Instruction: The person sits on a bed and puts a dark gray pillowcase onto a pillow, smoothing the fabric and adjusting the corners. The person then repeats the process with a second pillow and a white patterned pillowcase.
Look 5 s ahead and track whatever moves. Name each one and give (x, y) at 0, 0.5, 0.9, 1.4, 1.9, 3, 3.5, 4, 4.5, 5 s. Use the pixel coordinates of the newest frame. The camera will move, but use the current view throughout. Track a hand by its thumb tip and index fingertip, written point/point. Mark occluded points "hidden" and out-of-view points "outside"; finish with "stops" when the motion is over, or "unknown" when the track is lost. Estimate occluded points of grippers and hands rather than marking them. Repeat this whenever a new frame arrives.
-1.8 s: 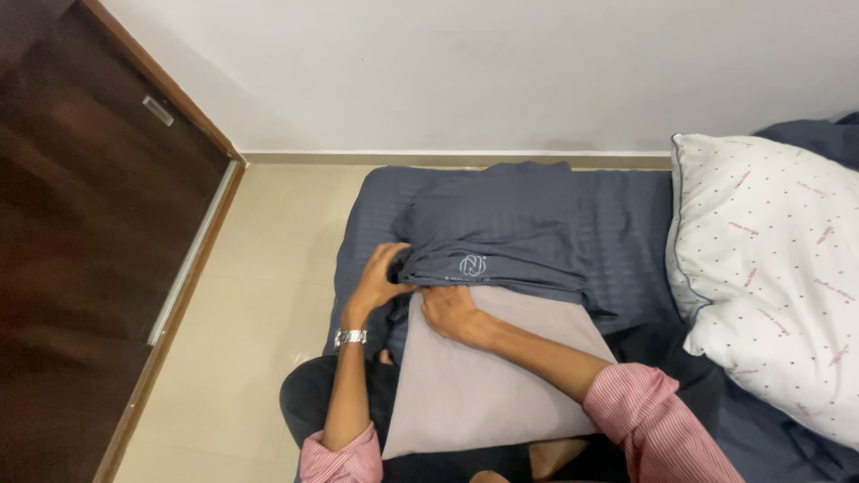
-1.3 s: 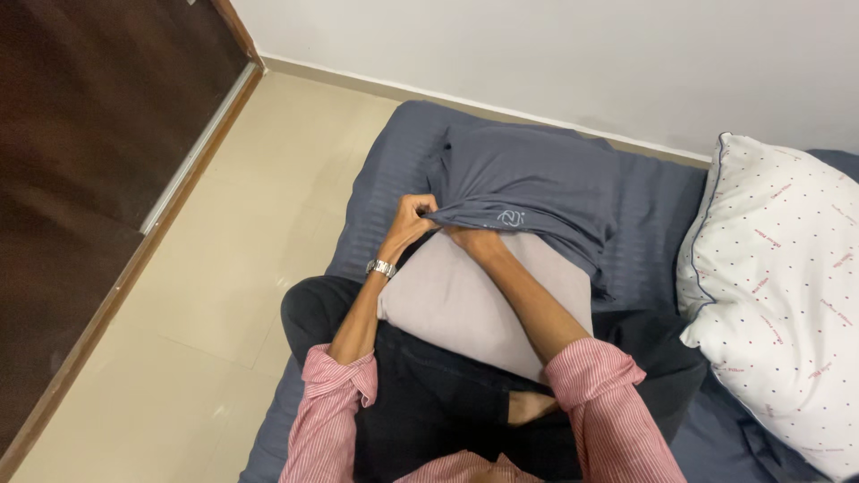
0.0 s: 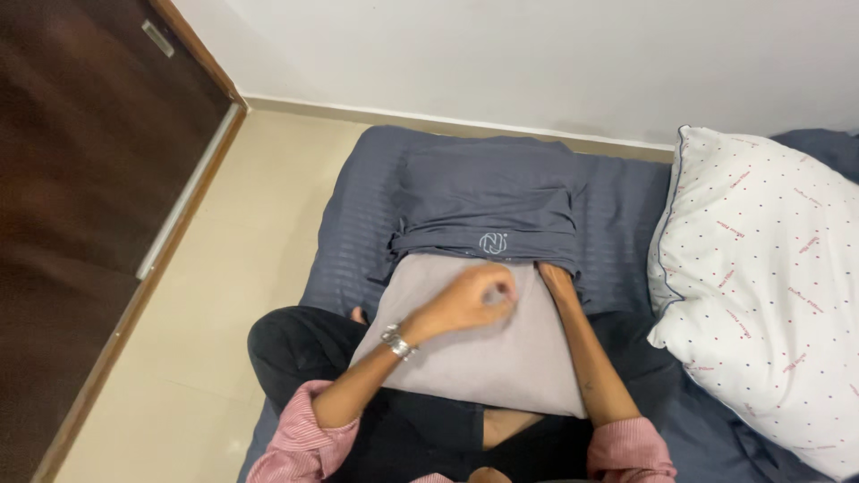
dark gray pillowcase: (489, 208) (478, 213) (475, 213) (470, 205) (474, 203) (460, 201) (453, 195) (453, 195) (449, 187) (450, 179)
pale pink pillow: (476, 342) (467, 355) (473, 346) (473, 331) (408, 289) (420, 325) (416, 327) (433, 316) (445, 311) (443, 297)
left hand: (500, 302)/(499, 298) (534, 276)/(528, 275) (529, 244)/(522, 240) (521, 233)/(514, 228) (529, 212)/(523, 202) (384, 242)/(386, 218) (374, 210)/(377, 201) (383, 249)/(394, 223) stops
right hand: (536, 255)/(540, 250) (532, 263)/(538, 258) (525, 280)/(533, 270) (520, 278)/(528, 267) (526, 287)/(534, 274) (408, 273)/(420, 259) (376, 253)/(377, 217) (414, 241)/(421, 221) (434, 216)/(442, 203) (419, 210)/(427, 201)

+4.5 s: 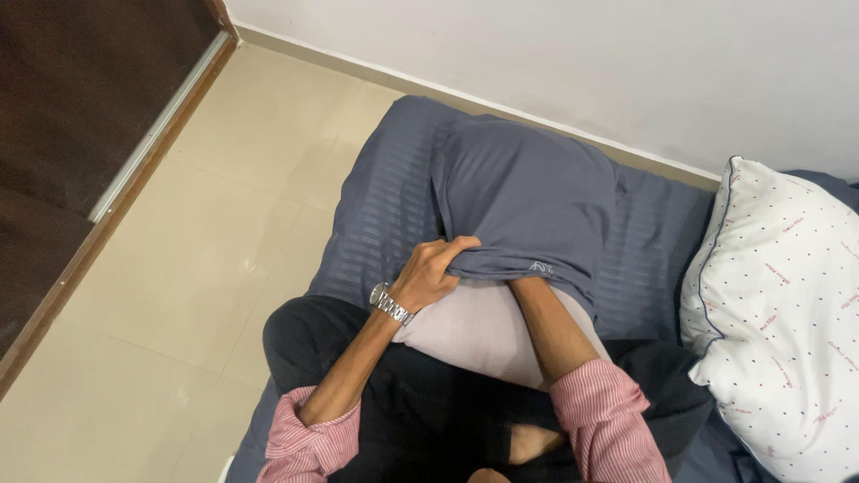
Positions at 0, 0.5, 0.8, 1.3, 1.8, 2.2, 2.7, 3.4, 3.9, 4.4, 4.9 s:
dark gray pillowcase: (523, 201) (523, 191) (527, 204) (536, 212) (527, 221) (528, 226) (526, 229) (529, 225) (533, 240) (533, 217) (525, 213)
pale pink pillow: (483, 329) (480, 313) (485, 330) (501, 334) (503, 365) (499, 369) (506, 365) (506, 345) (502, 375) (494, 348) (512, 347)
left hand: (450, 265)/(476, 238) (444, 266)/(467, 235) (436, 258)/(440, 225) (449, 259)/(450, 231) (581, 355)/(579, 338) (576, 326)/(571, 314) (585, 306)/(571, 300) (549, 263)/(537, 258) (539, 352)/(528, 338) (480, 288)/(485, 280) (428, 241)/(430, 223)
right hand: (487, 225)/(493, 211) (469, 215)/(474, 204) (480, 228)/(484, 217) (572, 295)/(572, 281) (569, 293)/(570, 284) (573, 297)/(577, 289) (576, 297)/(582, 291) (575, 326)/(583, 312) (564, 333)/(569, 325) (528, 308)/(543, 301) (425, 289)/(431, 266)

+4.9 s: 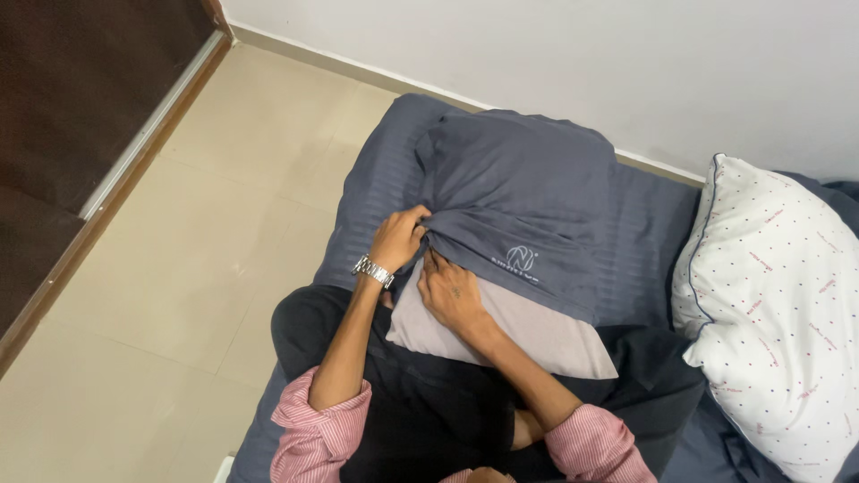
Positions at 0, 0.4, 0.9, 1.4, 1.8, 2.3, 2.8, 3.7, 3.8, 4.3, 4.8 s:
dark gray pillowcase: (517, 199) (518, 184) (521, 178) (528, 193) (534, 202) (539, 206) (518, 224) (530, 153) (528, 154) (548, 163) (544, 173)
pale pink pillow: (507, 325) (459, 306) (469, 291) (481, 312) (492, 321) (495, 331) (490, 357) (493, 271) (506, 271) (533, 293) (530, 300)
left hand: (425, 229)/(427, 211) (426, 214)/(433, 205) (443, 208)/(427, 219) (440, 244)/(431, 214) (449, 264)/(444, 233) (445, 238)/(444, 236) (449, 282)/(423, 239) (434, 246)/(421, 237) (429, 247)/(418, 238) (508, 251)/(507, 214) (477, 246)/(491, 228)
right hand: (424, 272)/(429, 251) (445, 250)/(448, 232) (451, 222)/(453, 211) (550, 297)/(559, 268) (560, 310)/(565, 297) (582, 302)/(580, 299) (597, 296)/(593, 292) (570, 255)/(585, 241) (587, 245)/(595, 236) (574, 246)/(585, 229) (588, 245)/(588, 240)

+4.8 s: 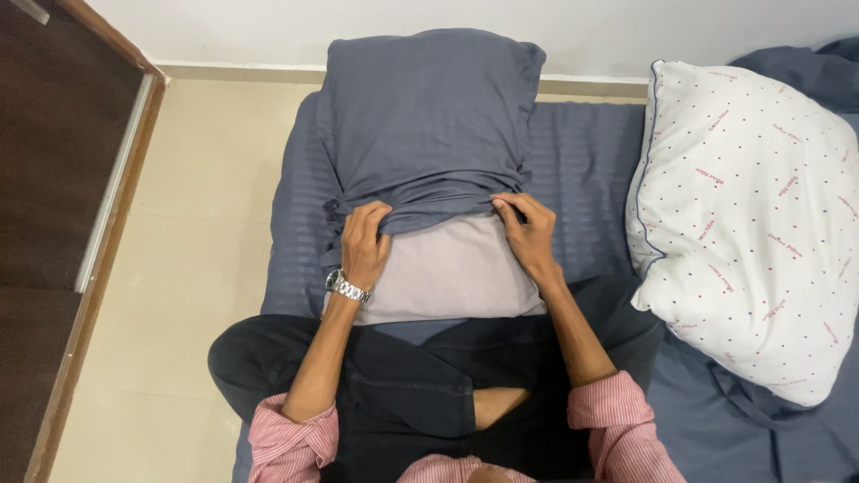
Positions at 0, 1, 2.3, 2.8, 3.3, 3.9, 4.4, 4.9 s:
dark gray pillowcase: (429, 131) (429, 148) (434, 156) (437, 162) (429, 163) (424, 174) (423, 188) (431, 175)
pale pink pillow: (446, 274) (436, 292) (436, 303) (436, 309) (429, 308) (425, 319) (470, 331) (377, 319)
left hand: (383, 228)/(387, 206) (375, 232)/(372, 221) (360, 252)/(346, 221) (375, 268)/(376, 260) (366, 251)/(366, 244) (384, 272)/(390, 264) (388, 314)/(399, 299) (338, 237)/(328, 228)
right hand: (497, 199)/(497, 194) (501, 216)/(501, 204) (522, 243)/(522, 242) (516, 243)/(515, 234) (507, 260)/(505, 254) (501, 270)/(505, 260) (500, 295)/(502, 290) (534, 249)/(536, 240)

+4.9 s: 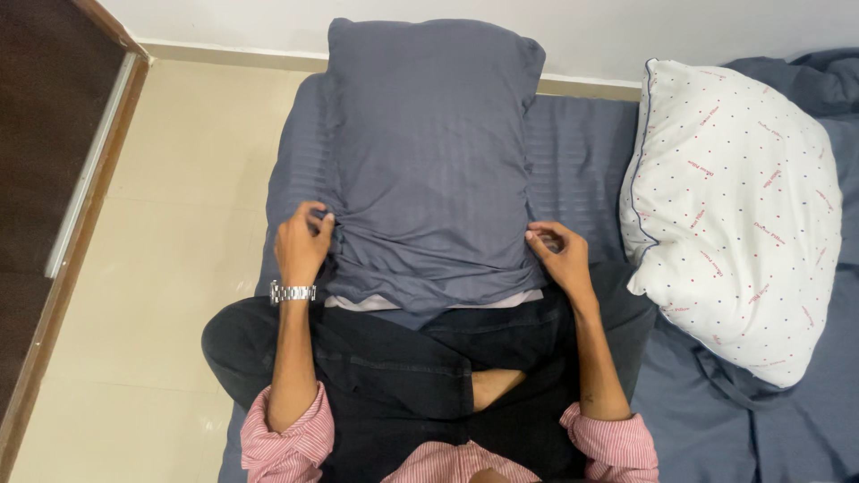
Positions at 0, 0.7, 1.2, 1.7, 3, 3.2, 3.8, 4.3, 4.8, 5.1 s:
dark gray pillowcase: (432, 164) (426, 154) (429, 135) (423, 144) (365, 154) (368, 162) (362, 157) (440, 132) (430, 143) (433, 149)
pale pink pillow: (376, 303) (409, 284) (434, 245) (462, 268) (337, 283) (396, 279) (409, 281) (452, 248) (473, 262) (491, 271)
left hand: (338, 222)/(328, 213) (319, 206)/(303, 177) (357, 235)/(336, 190) (330, 211)/(317, 223) (442, 279)/(453, 275) (471, 296)/(482, 295) (297, 196)/(268, 197) (358, 184)/(335, 149) (422, 253)/(427, 222) (450, 273)/(453, 261)
right hand: (528, 238)/(530, 230) (529, 261)/(520, 219) (527, 209)/(533, 205) (497, 265)/(510, 202) (336, 291)/(309, 227) (415, 272)/(434, 192) (441, 248)/(463, 204) (497, 220)/(523, 187) (522, 252)/(518, 224) (528, 254)/(529, 230)

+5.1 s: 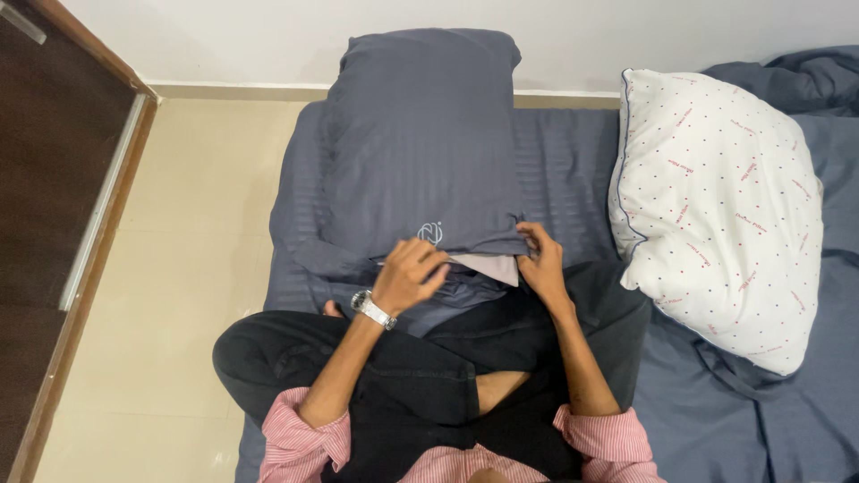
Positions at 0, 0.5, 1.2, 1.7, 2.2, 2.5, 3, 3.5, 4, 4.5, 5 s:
dark gray pillowcase: (421, 153) (424, 146) (418, 155) (416, 152) (422, 160) (424, 160) (420, 153) (422, 146) (426, 143) (409, 12) (436, 142)
pale pink pillow: (483, 266) (419, 255) (425, 264) (413, 262) (423, 265) (425, 264) hidden hidden hidden hidden hidden
left hand: (443, 269)/(445, 258) (498, 252)/(495, 244) (449, 297)/(448, 270) (438, 320)/(432, 299) (386, 304)/(384, 280) (376, 288)/(378, 272) (391, 282)/(390, 242) (368, 273)/(380, 253) (370, 244)/(369, 242) outside/(250, 6) (382, 274)/(380, 274)
right hand: (518, 249)/(518, 226) (518, 245)/(513, 222) (522, 256)/(511, 232) (480, 266)/(481, 250) (466, 290)/(477, 283) (474, 296)/(479, 278) (474, 286)/(482, 237) (519, 254)/(518, 231) (546, 251)/(544, 234) outside (514, 282)/(509, 264)

